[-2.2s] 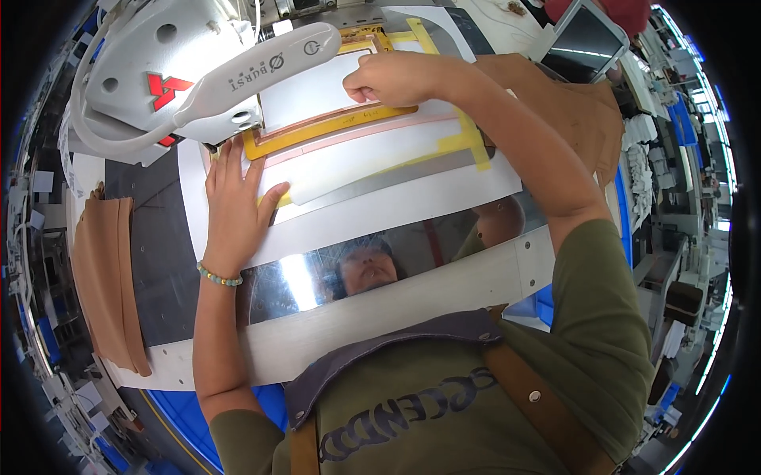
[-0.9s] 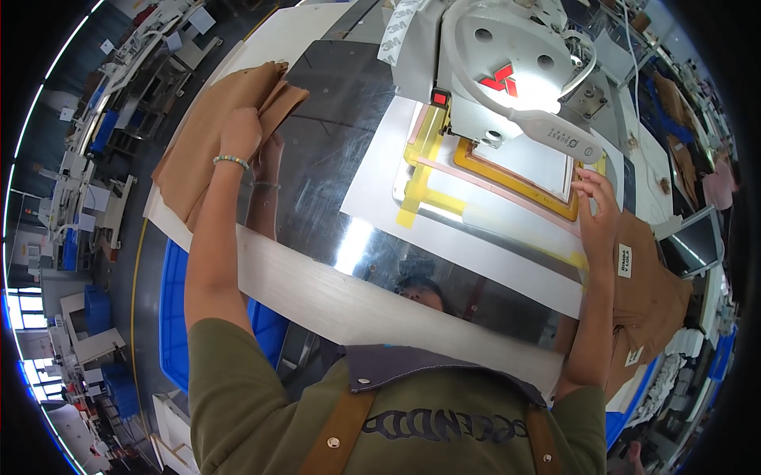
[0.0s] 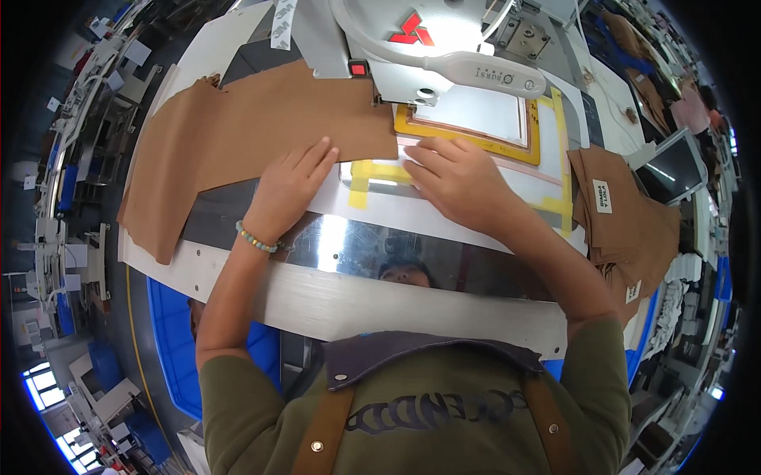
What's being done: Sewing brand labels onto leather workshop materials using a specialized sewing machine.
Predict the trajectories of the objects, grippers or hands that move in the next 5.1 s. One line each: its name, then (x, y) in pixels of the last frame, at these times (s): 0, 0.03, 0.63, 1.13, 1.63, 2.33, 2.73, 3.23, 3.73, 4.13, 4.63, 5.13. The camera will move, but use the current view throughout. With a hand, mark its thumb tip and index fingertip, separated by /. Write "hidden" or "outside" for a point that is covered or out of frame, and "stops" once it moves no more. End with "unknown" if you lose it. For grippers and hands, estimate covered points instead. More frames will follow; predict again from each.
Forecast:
large brown fabric panel: (291, 121) (293, 120) (314, 123) (444, 117) (297, 125) (298, 124) (303, 123) (449, 119) (466, 115) (464, 115) (457, 115) (457, 115)
left hand: (315, 175)/(329, 155) (313, 177)/(326, 155) (234, 177)/(240, 161) (310, 133)/(322, 116) (210, 165)/(214, 152) (214, 172)/(216, 162) (217, 174)/(221, 164) (326, 138)/(338, 125) (358, 154)/(365, 118) (356, 155)/(361, 122) (328, 140)/(331, 108) (359, 165)/(360, 130)
right hand: (427, 177)/(418, 167) (416, 177)/(409, 168) (413, 165)/(414, 165) (506, 176)/(504, 167) (497, 130)/(491, 121) (438, 140)/(434, 135) (398, 161)/(405, 164) (532, 186)/(534, 182) (536, 199)/(553, 170) (537, 200)/(548, 172) (544, 198)/(554, 169) (544, 201)/(553, 174)

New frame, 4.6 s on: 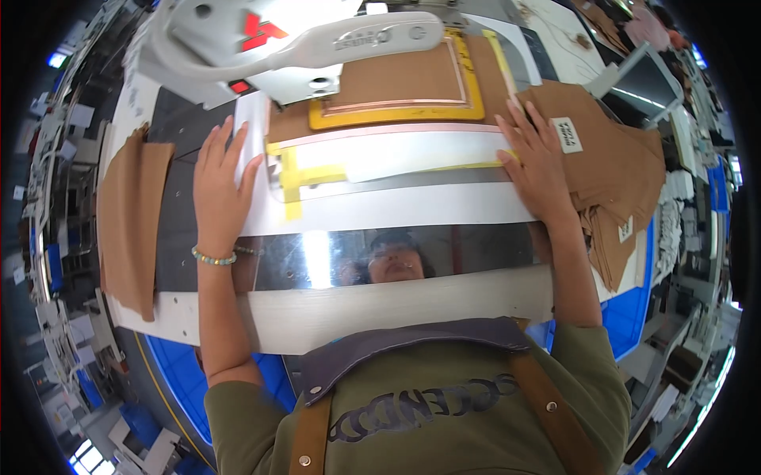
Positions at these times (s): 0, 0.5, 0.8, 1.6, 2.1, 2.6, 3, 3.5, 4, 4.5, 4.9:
brown pocket piece with brand label: (575, 138) (575, 138) (575, 138) (562, 122) (391, 78) (374, 86) (373, 86) (384, 79) (389, 76) (386, 76) (381, 95)
left hand: (252, 159)/(244, 126) (290, 173)/(282, 137) (282, 171)/(276, 135) (250, 177)/(247, 146) (288, 109)/(287, 100) (297, 95)/(317, 70) (298, 88)/(319, 68) (273, 98)/(284, 83) (282, 85)/(296, 74) (294, 87)/(299, 68) (270, 101)/(274, 87)
right hand: (499, 152)/(503, 116) (500, 154)/(504, 122) (496, 153)/(503, 120) (567, 113)/(573, 117) (391, 71)/(385, 69) (381, 81)/(362, 78) (378, 82)/(365, 77) (346, 114)/(322, 115) (349, 110)/(330, 112) (349, 109)/(330, 112) (342, 95)/(326, 91)

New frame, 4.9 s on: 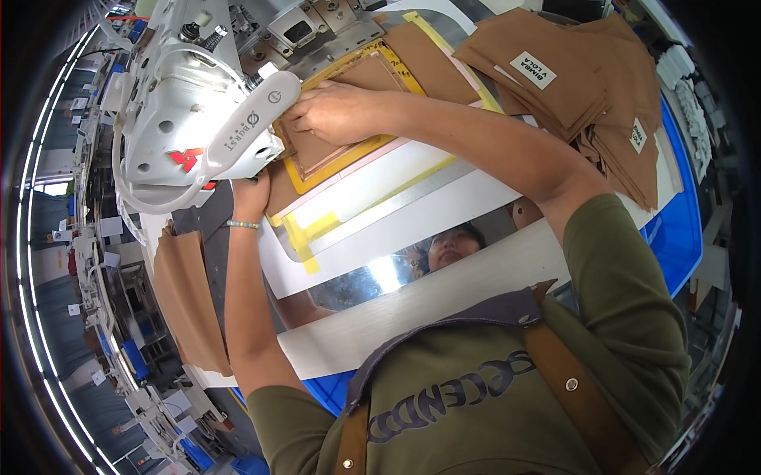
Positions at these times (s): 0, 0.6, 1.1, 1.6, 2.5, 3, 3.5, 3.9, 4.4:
brown pocket piece with brand label: (345, 116) (362, 146) (360, 161) (352, 165) (336, 175) (321, 186) (294, 202) (272, 216) (247, 240)
left hand: (263, 160)/(261, 146) (271, 205)/(277, 195) (326, 196)/(330, 170) (336, 191)/(339, 160) (341, 187)/(336, 158) (328, 186)/(315, 158) (323, 182)/(310, 166) (337, 186)/(329, 161) (317, 189)/(312, 165)
right hand: (313, 132)/(301, 133) (327, 152)/(316, 157) (435, 118)/(409, 100) (439, 120)/(417, 107) (428, 120)/(404, 105) (419, 128)/(391, 112) (386, 142)/(364, 128) (363, 156)/(343, 141) (378, 165)/(358, 148)

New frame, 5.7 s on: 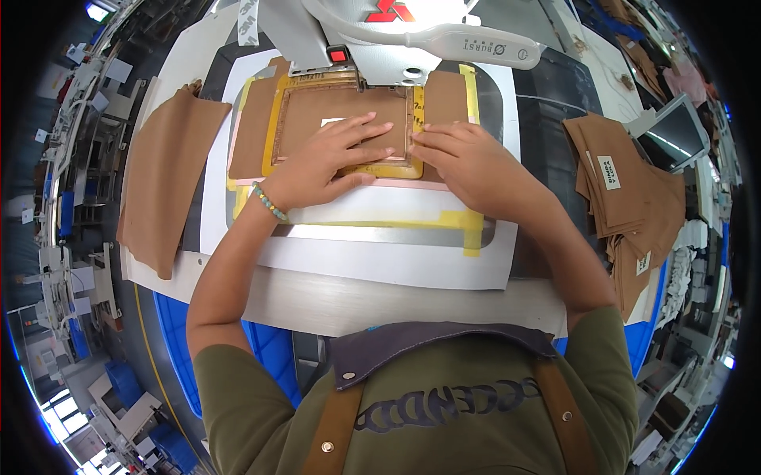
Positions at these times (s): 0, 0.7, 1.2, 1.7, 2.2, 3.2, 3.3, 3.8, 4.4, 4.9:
large brown fabric panel: (345, 125) (345, 125) (345, 125) (345, 125) (380, 95) (423, 82) (378, 90) (208, 251) (232, 336) (114, 343)
brown pocket piece with brand label: (342, 122) (377, 96) (385, 86) (390, 90) (390, 90) (435, 75) (352, 127) (205, 264) (237, 343) (239, 333)
left hand: (369, 179)/(393, 153) (370, 137)/(392, 115) (358, 106)/(366, 91) (222, 108)/(219, 91) (263, 84)/(258, 69) (304, 73)/(301, 75) (272, 81)/(268, 74) (169, 320)/(156, 308) (226, 378)/(215, 372) (97, 320)/(78, 290)
right hand: (444, 173)/(416, 149) (479, 138)/(466, 121) (478, 133)/(469, 119) (487, 138)/(476, 125) (468, 173)/(454, 156) (449, 163)/(453, 150) (451, 162)/(455, 151) (452, 156)/(449, 144) (457, 136)/(459, 132) (454, 148)/(454, 143)

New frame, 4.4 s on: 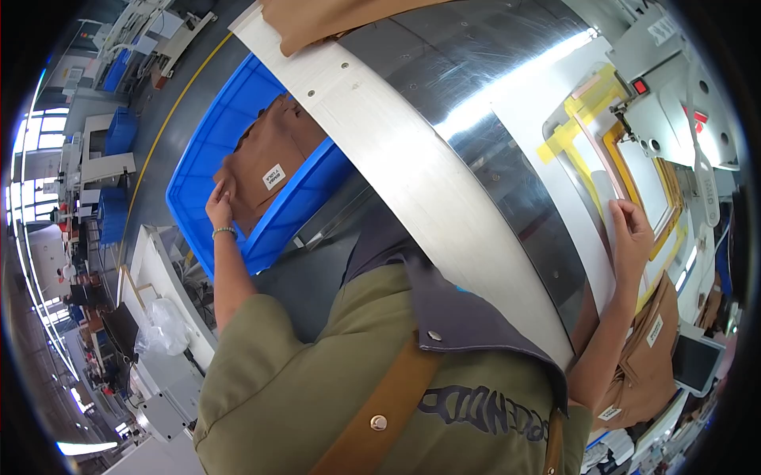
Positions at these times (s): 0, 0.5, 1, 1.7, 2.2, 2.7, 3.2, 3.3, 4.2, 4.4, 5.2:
large brown fabric panel: (269, 160) outside (648, 95) (558, 94) (548, 77) (591, 57) (622, 24) (630, 15) (636, 40) (637, 50) (563, 81)
brown pocket piece with brand label: (269, 170) (323, 156) (728, 183) (599, 109) (650, 122) hidden hidden hidden hidden hidden (650, 130)
left hand: (226, 191)/(222, 177) (215, 1)/outside unknown
right hand: (615, 204)/(615, 203) (610, 209)/(611, 206) (592, 199)/(619, 170) (564, 178)/(564, 163) (588, 158)/(597, 136) (567, 174)/(576, 144) (559, 194)/(559, 166) (549, 183)/(549, 154) (503, 82)/(495, 72) (470, 73)/(468, 64) (574, 103)/(536, 89)

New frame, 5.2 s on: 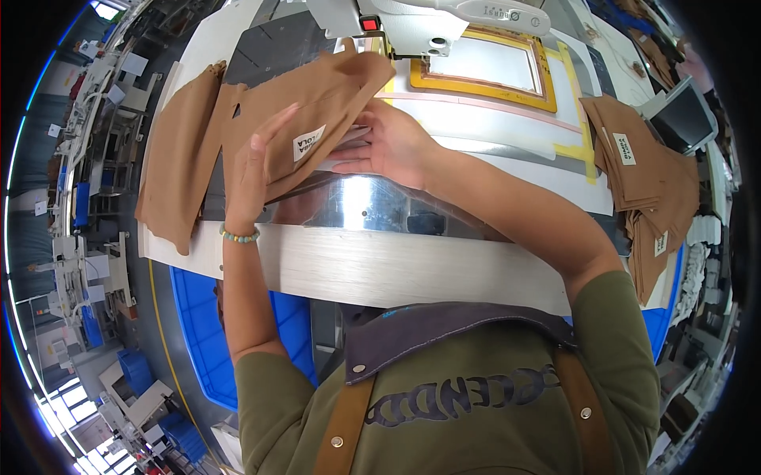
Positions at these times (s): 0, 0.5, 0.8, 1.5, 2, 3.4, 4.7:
large brown fabric panel: (300, 125) (317, 116) (313, 99) (313, 86) (325, 77) (456, 61) (495, 63)
brown pocket piece with brand label: (303, 137) (309, 131) (302, 108) (305, 85) (314, 73) (452, 55) (490, 58)
left hand: (264, 136)/(288, 117) (268, 163)/(261, 134) (261, 136)/(255, 111) (282, 129)/(283, 100) (278, 110)/(283, 87) (409, 113)/(403, 83) (371, 107)/(381, 81)
right hand: (355, 95)/(330, 115) (383, 94)/(369, 94) (376, 91)/(369, 81) (409, 145)/(399, 110) (398, 142)/(403, 104) (565, 140)/(579, 131) (569, 107)/(565, 99)

